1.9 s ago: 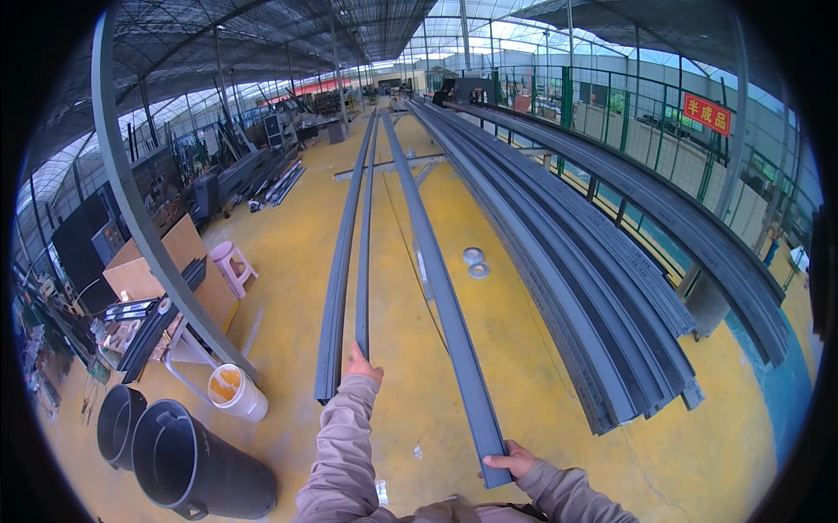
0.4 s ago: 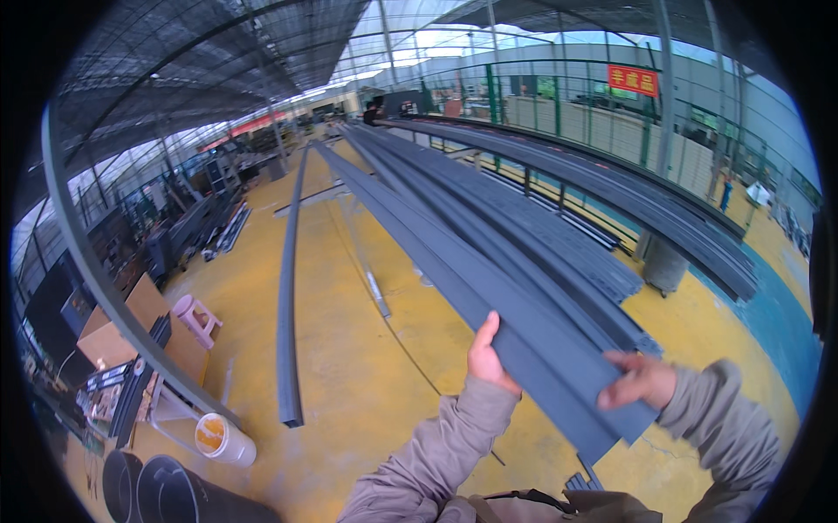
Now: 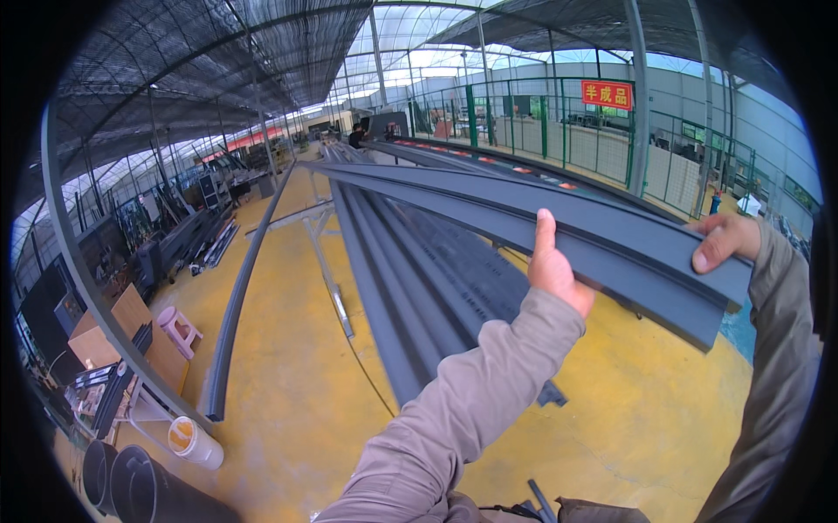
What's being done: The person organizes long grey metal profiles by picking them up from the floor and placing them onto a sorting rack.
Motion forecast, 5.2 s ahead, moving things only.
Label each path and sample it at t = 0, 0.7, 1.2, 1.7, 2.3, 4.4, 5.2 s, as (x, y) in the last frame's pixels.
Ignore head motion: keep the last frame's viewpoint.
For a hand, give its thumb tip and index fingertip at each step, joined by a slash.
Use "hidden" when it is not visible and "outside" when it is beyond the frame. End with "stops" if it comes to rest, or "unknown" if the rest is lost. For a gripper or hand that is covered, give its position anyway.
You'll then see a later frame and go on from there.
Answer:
pair of long grey metal profiles: (524, 220) (576, 207) (561, 258) (549, 289) (533, 286) (523, 232) (523, 232)
left hand: (546, 216)/(569, 213) (667, 212)/(657, 248) (687, 298)/(673, 297) (686, 371)/(675, 368) (648, 370)/(635, 371) (392, 508)/(395, 504) (248, 406)/(231, 398)
right hand: (700, 269)/(672, 257) (740, 248)/(727, 252) (732, 330)/(714, 330) (725, 386)/(702, 391) (697, 394)/(673, 397) (642, 370)/(636, 374) (457, 482)/(460, 480)

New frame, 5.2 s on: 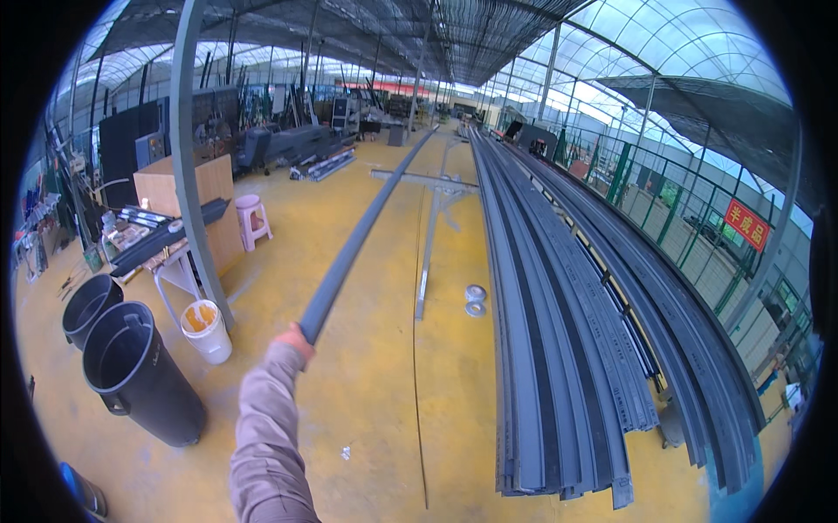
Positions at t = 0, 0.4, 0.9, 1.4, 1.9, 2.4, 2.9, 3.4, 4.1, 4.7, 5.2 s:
long grey metal profile: (365, 225) (460, 287) (713, 417) (741, 399) (716, 387) (688, 408) (685, 406) (687, 393) (706, 392) stops
left hand: (310, 350)/(294, 329) (405, 485)/(374, 465) unknown
right hand: outside/(471, 522) outside/(397, 522) unknown

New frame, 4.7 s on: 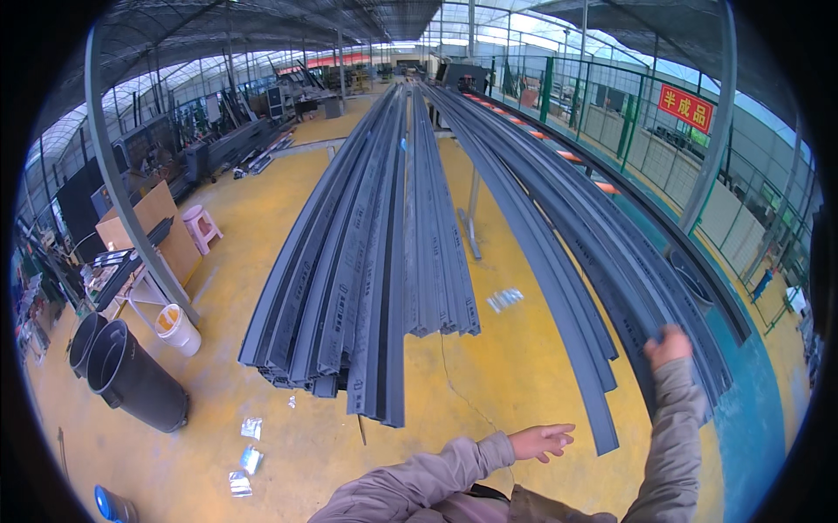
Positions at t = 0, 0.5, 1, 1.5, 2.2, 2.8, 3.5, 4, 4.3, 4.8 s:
grey metal profile with end hole: hidden (497, 263) (542, 250) (542, 250) (522, 273) (511, 278) (522, 342) (505, 332) stops
narrow grey metal profile: hidden hidden (453, 240) (469, 265) (472, 287) (464, 286) (496, 335) stops
left hand: (563, 435)/(570, 421) (477, 394)/(479, 386) (453, 398)/(456, 389) (449, 391)/(458, 392) (498, 378)/(497, 384) (485, 382)/(480, 386) (514, 380)/(512, 378) (353, 515)/(359, 507) (356, 517)/(368, 508) (357, 519)/(369, 509)
right hand: (648, 345)/(659, 333) (523, 384)/(531, 364) (458, 303)/(452, 305) (473, 367)/(496, 340) (517, 373)/(527, 351) (506, 400)/(522, 360) (536, 437)/(540, 427) outside outside outside

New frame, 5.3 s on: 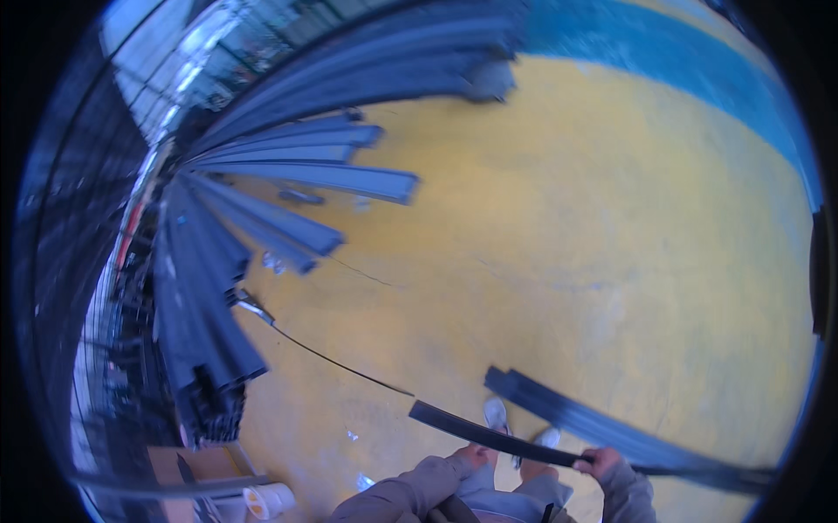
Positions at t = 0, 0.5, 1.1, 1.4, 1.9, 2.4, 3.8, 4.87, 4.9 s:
long black strip: (583, 462) (600, 463) (574, 396) (517, 385) (518, 369) (508, 366) (568, 382) (540, 342) (540, 342)
left hand: (485, 457)/(486, 447) (437, 370)/(451, 347) (287, 293)/(313, 291) (344, 308)/(363, 294) (345, 282)/(355, 270) (342, 276)/(355, 263) unknown
right hand: (573, 467)/(580, 461) (614, 445)/(619, 449) (534, 412)/(577, 395) (538, 420)/(578, 406) (542, 406)/(583, 390) (527, 400)/(573, 387) (525, 400)/(570, 386) (542, 370)/(593, 362) (542, 370)/(592, 362)

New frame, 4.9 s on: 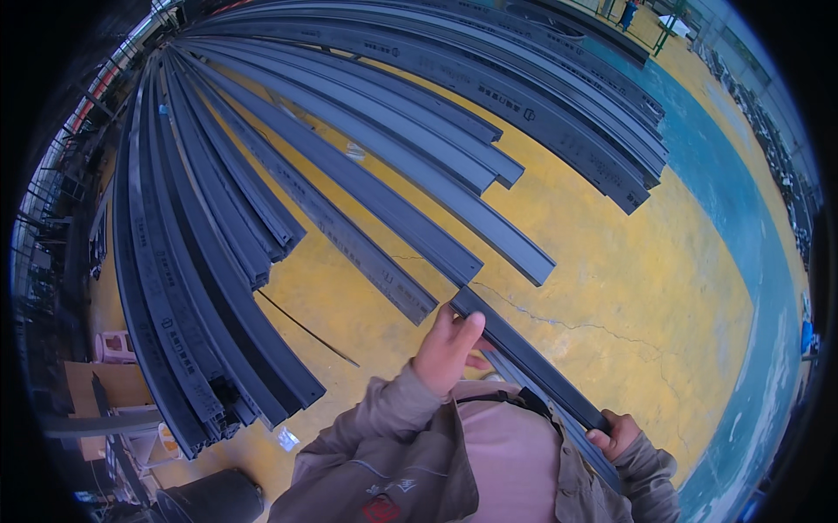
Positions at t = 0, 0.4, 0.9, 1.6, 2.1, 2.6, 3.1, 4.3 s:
grey metal profile with end hole: (367, 187) (365, 171) (345, 186) (346, 205) (369, 225) (408, 242) stops
narrow grey metal profile: (330, 222) (330, 222) (330, 222) (330, 222) (330, 222) (330, 222) (358, 224) (352, 217)
long black strip: (596, 421) (585, 413) (565, 433) (573, 438) (583, 442) (569, 420) (578, 422) (576, 421)
left hand: (474, 321)/(474, 306) (445, 216)/(437, 210) (441, 253)/(427, 255) (463, 271)/(449, 272) (524, 330)/(503, 322) (522, 270)/(529, 250) (412, 285)/(375, 279) (404, 293)/(409, 288)
right hand: (587, 435)/(604, 431) (576, 432)/(593, 426) (557, 445)/(576, 438) (569, 455)/(594, 445) (577, 453)/(597, 446) (564, 429)/(583, 419) (575, 439)/(595, 429) (570, 436)/(589, 425)

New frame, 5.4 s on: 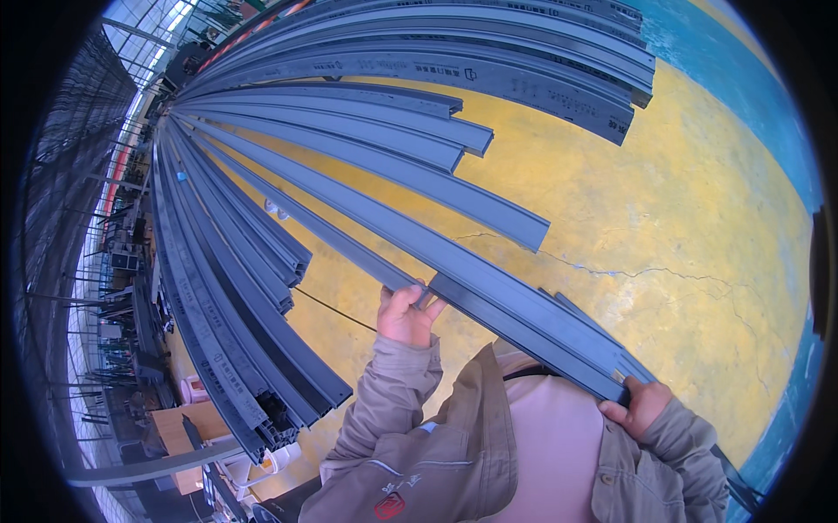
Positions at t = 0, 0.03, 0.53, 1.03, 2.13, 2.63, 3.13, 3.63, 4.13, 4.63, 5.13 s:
narrow grey metal profile: (330, 237) (331, 238) (323, 232) hidden (317, 229) (291, 221) (312, 220) (309, 217) (313, 222) (292, 216) (310, 228)
long black strip: (613, 394) (607, 392) (548, 353) (571, 352) (497, 276) (446, 265) (477, 246) (494, 262) (525, 311) (530, 331) (516, 321)
right hand: (599, 409)/(628, 394) (596, 408)/(625, 393) (524, 365)/(540, 335) (693, 451)/(700, 442) (631, 407)/(638, 375) (605, 404)/(615, 383) (669, 419)/(674, 410) (649, 402)/(654, 395) (669, 439)/(676, 426) (672, 451)/(676, 439) (668, 433)/(675, 421)

